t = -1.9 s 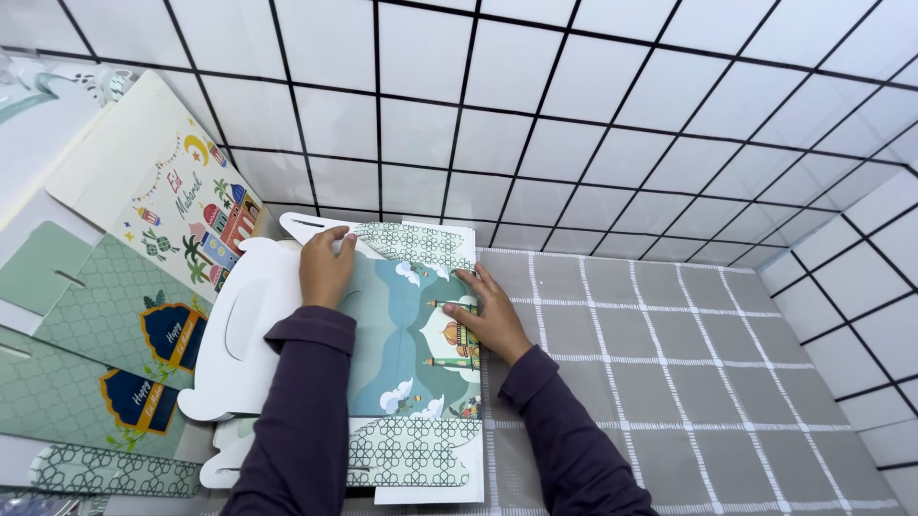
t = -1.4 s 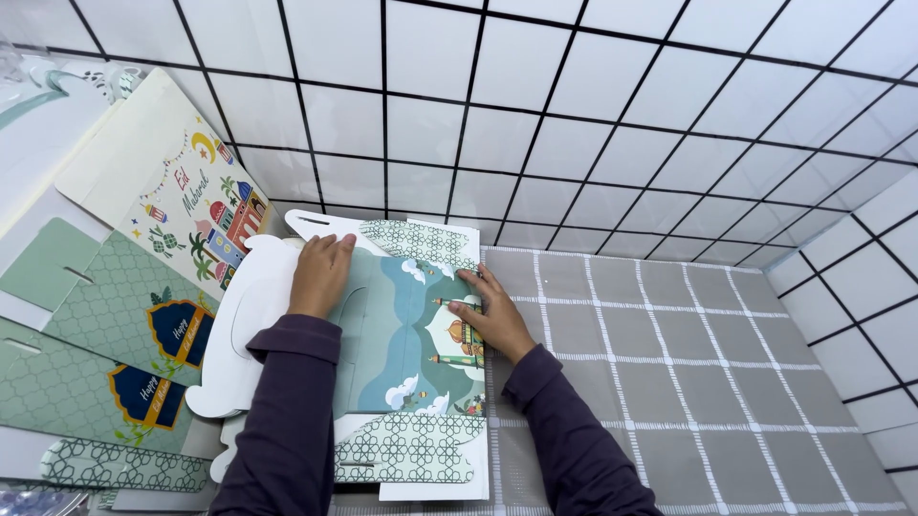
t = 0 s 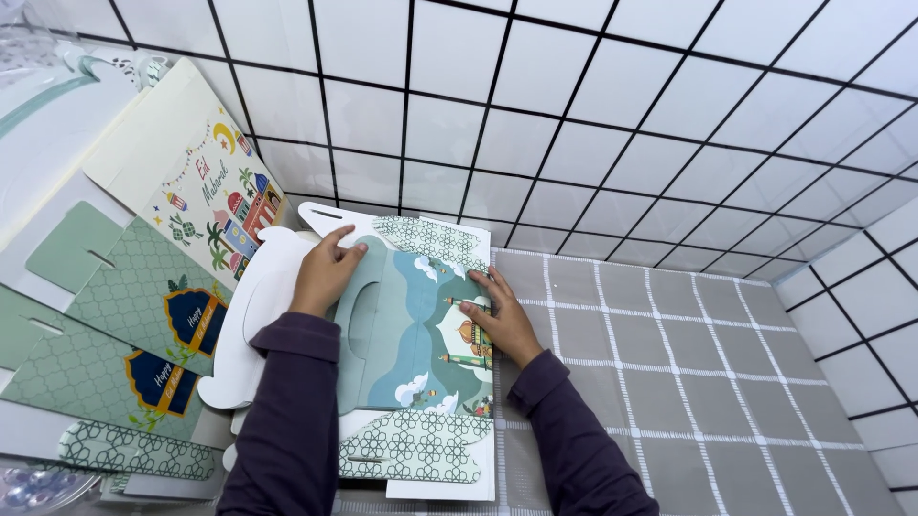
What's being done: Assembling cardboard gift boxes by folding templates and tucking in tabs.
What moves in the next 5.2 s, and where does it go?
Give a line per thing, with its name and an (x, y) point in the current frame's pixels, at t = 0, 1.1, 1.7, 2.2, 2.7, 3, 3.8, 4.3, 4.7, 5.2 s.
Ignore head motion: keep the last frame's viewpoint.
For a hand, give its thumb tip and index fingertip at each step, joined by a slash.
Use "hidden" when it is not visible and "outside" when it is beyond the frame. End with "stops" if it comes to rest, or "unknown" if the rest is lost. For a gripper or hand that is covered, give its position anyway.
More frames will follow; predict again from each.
teal and white cardboard gift box template: (413, 337) (461, 313) (484, 318) (456, 322) (506, 320) (539, 327) (552, 356) (544, 360) (537, 367) (534, 376)
stack of flat Eid Mubarak box templates: (261, 322) (261, 322) (261, 322) (261, 322) (261, 322) (261, 322) (261, 322) (261, 322) (368, 341) (367, 340)
left hand: (361, 245)/(350, 230) (471, 311)/(461, 241) (453, 326)/(470, 254) (450, 345)/(445, 277) (470, 407)/(491, 296) (464, 375)/(471, 288) (393, 362)/(381, 309) (465, 439)/(473, 381) (511, 376)/(501, 350) (510, 370)/(493, 352)
right hand: (458, 305)/(469, 272) (536, 381)/(499, 305) (533, 368)/(513, 337) (639, 340)/(614, 314) (569, 407)/(531, 364) (610, 355)/(601, 355) (601, 362)/(591, 324) (559, 318)/(579, 296) (511, 314)/(528, 294) (517, 311)/(531, 295)

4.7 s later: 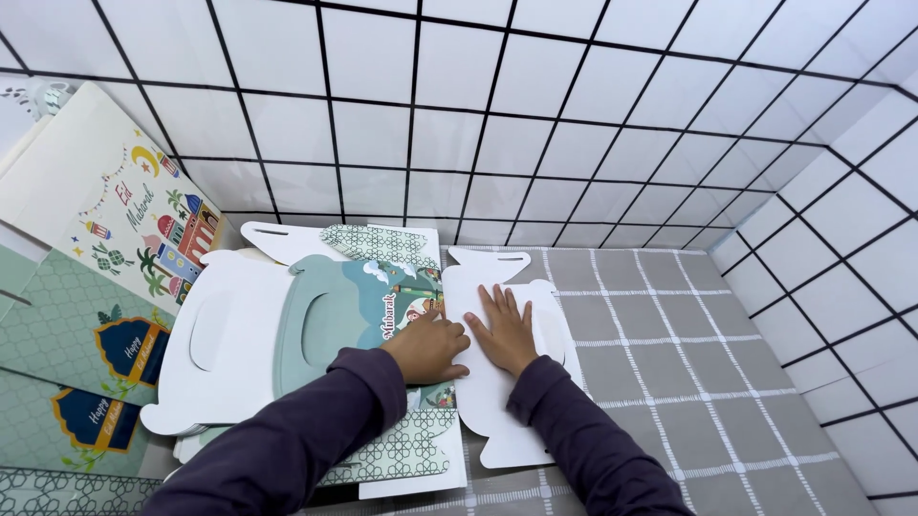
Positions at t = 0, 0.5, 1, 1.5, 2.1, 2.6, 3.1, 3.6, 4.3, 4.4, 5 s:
teal and white cardboard gift box template: (495, 358) (493, 368) (493, 375) (515, 358) (533, 362) (589, 350) (607, 340) (613, 342) (596, 341) (589, 340) (589, 337)
stack of flat Eid Mubarak box templates: (316, 351) (314, 351) (322, 347) (334, 338) (332, 340) (325, 358) (321, 363) (317, 349) stops
left hand: (469, 370)/(459, 347) (467, 365)/(450, 349) (475, 375)/(451, 361) (490, 394)/(465, 371) (502, 408)/(474, 374) (483, 387)/(459, 370) (471, 347)/(454, 313) (433, 314)/(407, 277) (431, 311)/(412, 270) (430, 312)/(411, 271) (421, 311)/(402, 271)
right hand: (464, 310)/(480, 289) (470, 306)/(484, 290) (441, 270)/(449, 269) (470, 250)/(490, 266) (504, 272)/(530, 274) (504, 283)/(528, 273) (511, 303)/(534, 281) (516, 312)/(540, 285) (471, 328)/(476, 296) (458, 336)/(470, 296) (454, 345)/(468, 297)

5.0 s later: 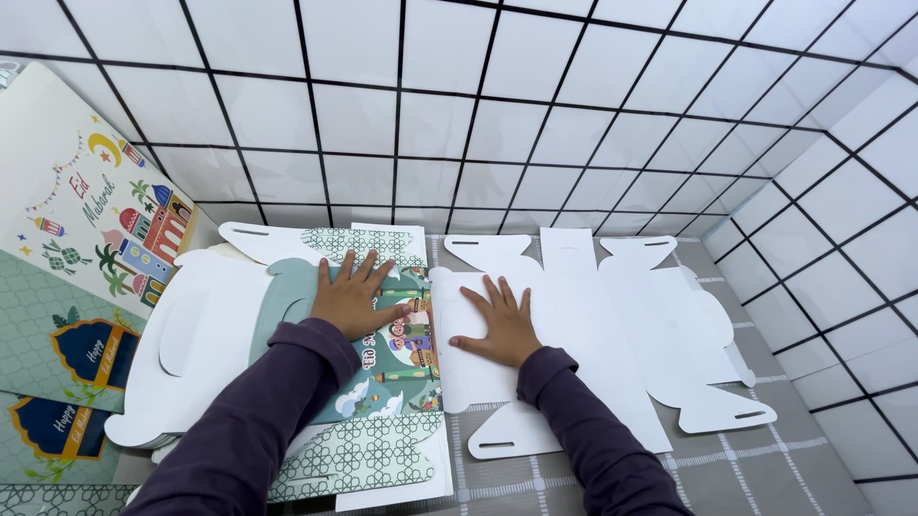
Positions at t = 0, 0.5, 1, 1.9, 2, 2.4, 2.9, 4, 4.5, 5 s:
teal and white cardboard gift box template: (585, 330) (588, 337) (598, 339) (585, 288) (584, 291) (583, 292) (585, 294) (555, 290) (525, 287) (500, 289)
left hand: (412, 307)/(391, 264) (440, 269)/(428, 259) (482, 247)/(480, 242) (453, 212)/(459, 202) (442, 226)/(441, 214) (444, 249)/(428, 237) (468, 249)/(456, 256) (425, 250)/(420, 241) (388, 237)/(384, 230) (337, 224)/(331, 219)
right hand: (447, 340)/(461, 290) (450, 349)/(463, 298) (467, 351)/(483, 298) (464, 282)/(493, 236) (467, 281)/(494, 239) (470, 276)/(494, 242) (517, 251)/(525, 235) (461, 321)/(464, 292) (520, 296)/(524, 281) (552, 289)/(564, 275)

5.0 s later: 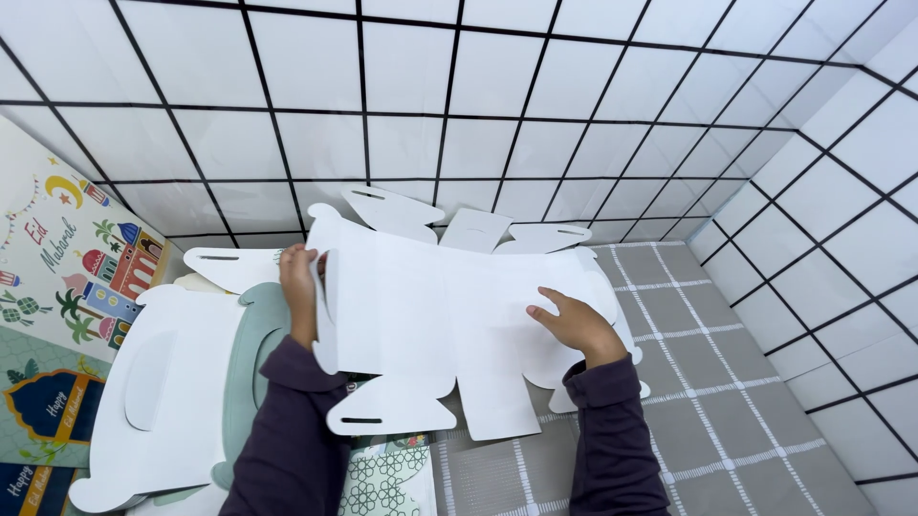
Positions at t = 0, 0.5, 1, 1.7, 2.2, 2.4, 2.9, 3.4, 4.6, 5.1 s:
left hand: (312, 251)/(305, 246) (305, 245)/(307, 244) (337, 249)/(333, 243) (394, 292)/(393, 276) (406, 332)/(396, 330) (402, 323)/(396, 327) (397, 322)/(395, 324) (401, 371)/(397, 343) (430, 321)/(437, 306) (445, 326)/(449, 317)
right hand: (532, 306)/(544, 291) (456, 335)/(467, 309) (469, 326)/(480, 294) (469, 324)/(482, 295) (467, 338)/(481, 341) (463, 370)/(468, 357) (508, 430)/(486, 373) (513, 350)/(534, 317) (476, 360)/(496, 315) (472, 368)/(494, 317)

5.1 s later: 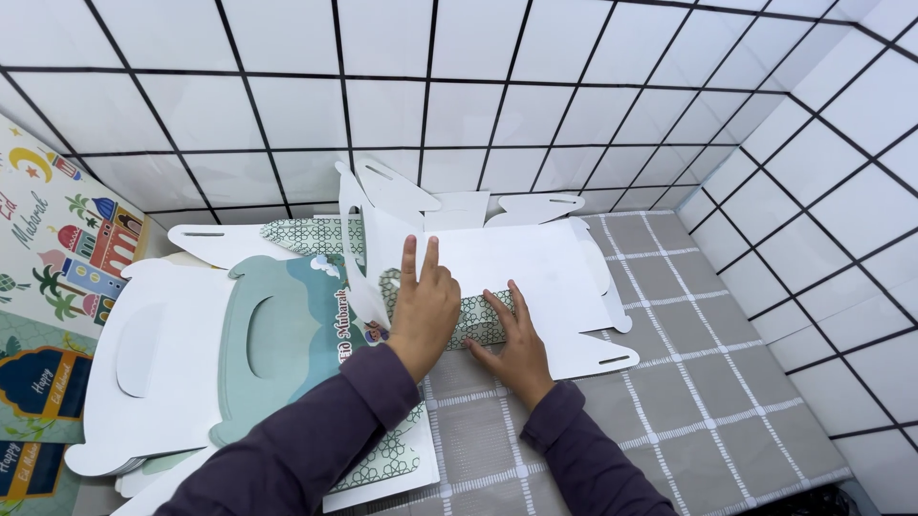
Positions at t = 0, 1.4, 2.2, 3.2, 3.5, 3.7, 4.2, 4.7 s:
teal and white cardboard gift box template: (466, 275) (474, 270) (483, 272) (480, 274) (481, 267) (472, 257) (471, 253) (467, 249)
left hand: (435, 301)/(440, 292) (461, 321)/(467, 309) (471, 315)/(464, 315) (458, 322)/(463, 315) (460, 322)/(465, 316) (464, 320)/(468, 316) (466, 319)/(470, 314) (470, 315)/(476, 307)
right hand: (464, 341)/(485, 291) (478, 331)/(498, 293) (604, 339)/(625, 319) (590, 310)/(625, 324) (598, 326)/(576, 287) (549, 347)/(561, 287) (498, 309)/(559, 280) (486, 311)/(545, 283)

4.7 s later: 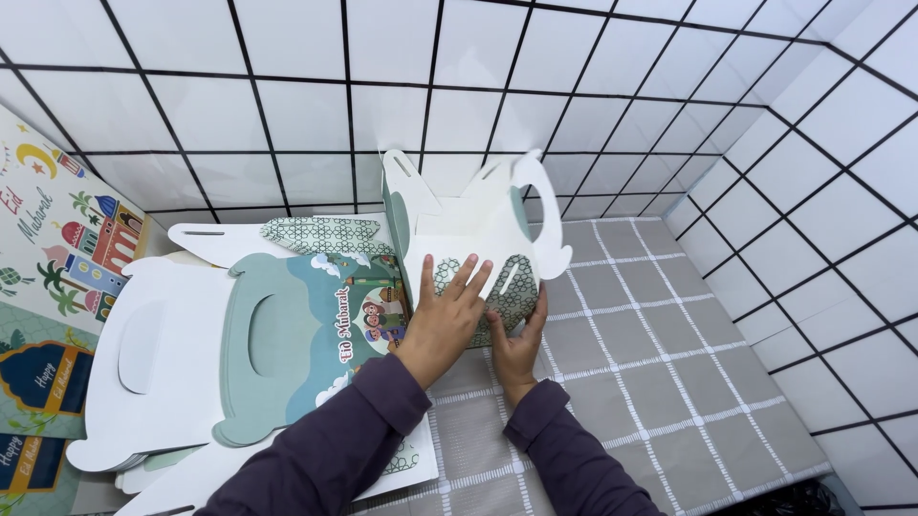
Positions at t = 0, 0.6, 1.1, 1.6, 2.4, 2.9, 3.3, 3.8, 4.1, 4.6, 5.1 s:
teal and white cardboard gift box template: (466, 251) (464, 243) (467, 248) (513, 245) (555, 234) (553, 236) (550, 240) (533, 267) (521, 265) (514, 259) (512, 259)
left hand: (469, 315)/(475, 307) (512, 333)/(537, 286) (529, 380)/(563, 360) (504, 340)/(514, 306) (469, 226)/(440, 189) (478, 230)/(459, 197) (469, 229)/(465, 226) (456, 300)/(448, 300) (464, 301)/(446, 287) (473, 303)/(441, 244) (476, 305)/(434, 251)
right hand: (484, 311)/(541, 284) (452, 345)/(527, 285) (482, 323)/(556, 279) (529, 301)/(605, 284) (577, 282)/(633, 286) (570, 274)/(606, 270) (578, 279)/(607, 274) (585, 297)/(581, 283) (570, 291)/(568, 272) (530, 315)/(576, 271) (523, 304)/(577, 280)

